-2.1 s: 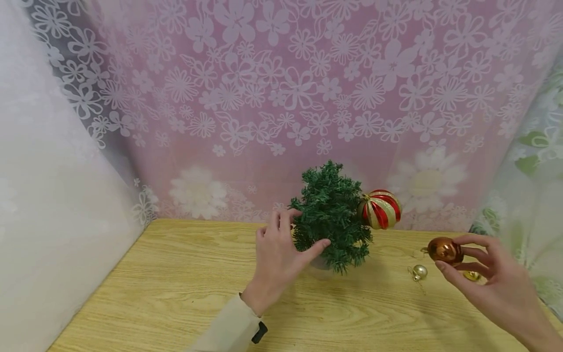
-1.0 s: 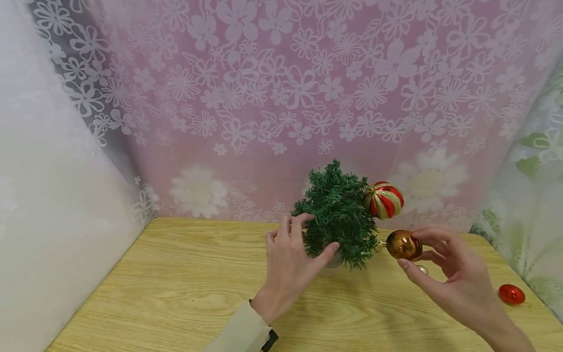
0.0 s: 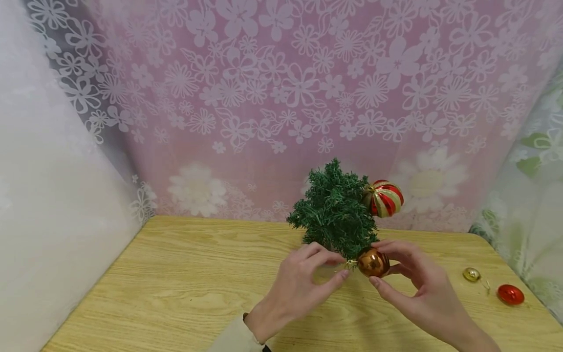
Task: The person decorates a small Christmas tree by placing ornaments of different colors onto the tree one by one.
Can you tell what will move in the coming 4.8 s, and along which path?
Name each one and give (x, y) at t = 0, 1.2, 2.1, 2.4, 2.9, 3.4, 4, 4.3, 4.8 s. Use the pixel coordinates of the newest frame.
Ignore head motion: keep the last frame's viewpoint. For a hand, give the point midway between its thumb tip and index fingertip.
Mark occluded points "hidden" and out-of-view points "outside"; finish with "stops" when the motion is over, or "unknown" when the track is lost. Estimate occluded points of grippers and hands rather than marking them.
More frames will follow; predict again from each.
large bronze ball ornament: (373, 262) (381, 288) (352, 294) (338, 275) (332, 246) (333, 232) (337, 236) (341, 241) (345, 239)
left hand: (352, 268) (347, 275) (340, 268) (339, 256) (333, 224) (334, 203) (337, 207) (341, 212) (331, 209)
right hand: (380, 265) (363, 279) (358, 269) (357, 260) (353, 228) (349, 206) (351, 210) (350, 215) (353, 216)

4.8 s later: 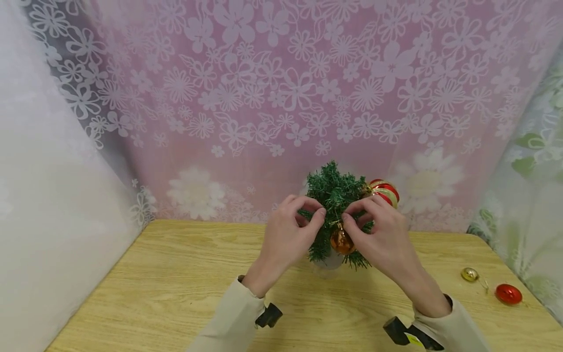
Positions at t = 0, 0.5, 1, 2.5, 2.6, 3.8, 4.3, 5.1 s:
large bronze ball ornament: (343, 241) (345, 240) (345, 240) (355, 237) (356, 236) (372, 228) (378, 222) (380, 216)
small matte gold ball ornament: (419, 272) (419, 272) (419, 272) (418, 273) (419, 274) (428, 269) (420, 261) (412, 255)
left hand: (329, 210) (307, 200) (313, 208) (312, 227) (312, 229) (323, 241) (335, 245) (350, 248)
right hand: (350, 217) (378, 219) (419, 224) (419, 272) (420, 274) (426, 272) (421, 265) (413, 261)

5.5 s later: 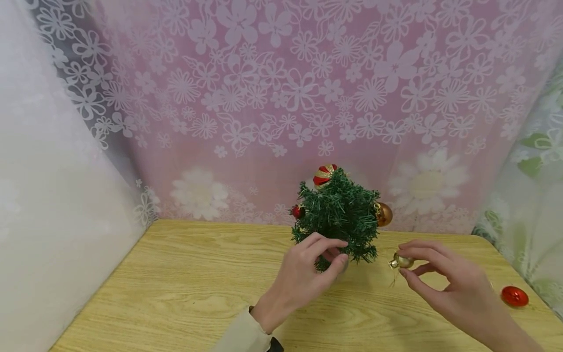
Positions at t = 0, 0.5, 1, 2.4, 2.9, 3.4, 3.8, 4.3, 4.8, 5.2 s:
small matte gold ball ornament: (404, 260) (381, 270) (366, 278) (376, 292) (379, 291) (358, 285) (351, 287) (347, 279) (337, 250) (337, 236)
left hand: (352, 252) (354, 269) (357, 275) (343, 266) (345, 270) (345, 273) (339, 273) (331, 256) (326, 229) (325, 212)
right hand: (401, 266) (383, 278) (370, 289) (366, 294) (367, 286) (367, 279) (366, 275) (359, 266) (352, 239) (351, 219)

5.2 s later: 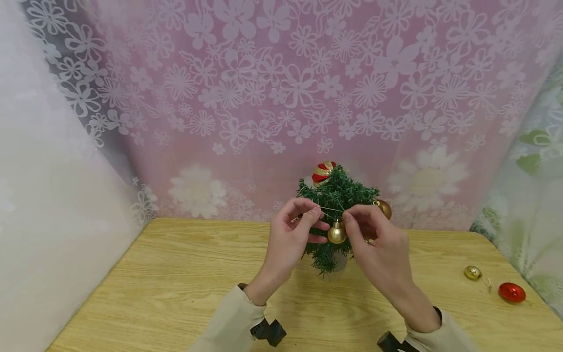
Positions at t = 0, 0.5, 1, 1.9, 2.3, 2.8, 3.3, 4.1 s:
small matte gold ball ornament: (337, 234) (336, 225) (335, 233) (328, 228) (350, 226) stops
left hand: (325, 210) (327, 199) (332, 205) (322, 216) (299, 202) (300, 185) (305, 183) (308, 187)
right hand: (350, 217) (350, 205) (347, 214) (344, 227) (360, 233) (399, 237) (449, 239) (473, 258)

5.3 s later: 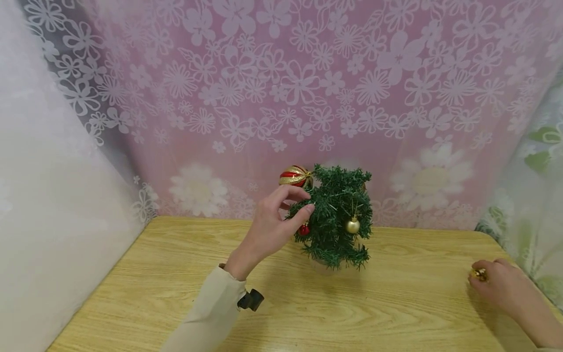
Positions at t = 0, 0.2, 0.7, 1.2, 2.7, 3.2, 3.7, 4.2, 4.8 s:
small shiny gold ball ornament: (478, 274) (479, 273) (479, 278) (477, 276) (424, 262) (411, 263) (401, 263) (381, 273) (364, 282)
left hand: (317, 203) (316, 202) (315, 199) (315, 199) (314, 200) (310, 203) (327, 238) (340, 266) (345, 280)
right hand: (476, 274) (477, 269) (476, 277) (469, 275) (430, 272) (419, 274) (405, 272) (389, 284) (371, 295)

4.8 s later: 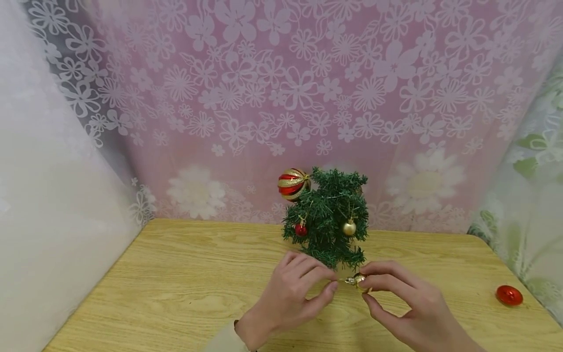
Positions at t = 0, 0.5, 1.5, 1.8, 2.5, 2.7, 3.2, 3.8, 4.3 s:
small shiny gold ball ornament: (361, 281) (369, 297) (335, 294) (333, 298) (331, 288) (330, 288) (328, 285) stops
left hand: (342, 281) (336, 280) (335, 285) (331, 280) (331, 264) (331, 265) (329, 269) (323, 261) (310, 227)
right hand: (367, 295) (363, 303) (347, 289) (344, 287) (339, 267) (338, 267) (338, 274) (349, 278) (386, 269)

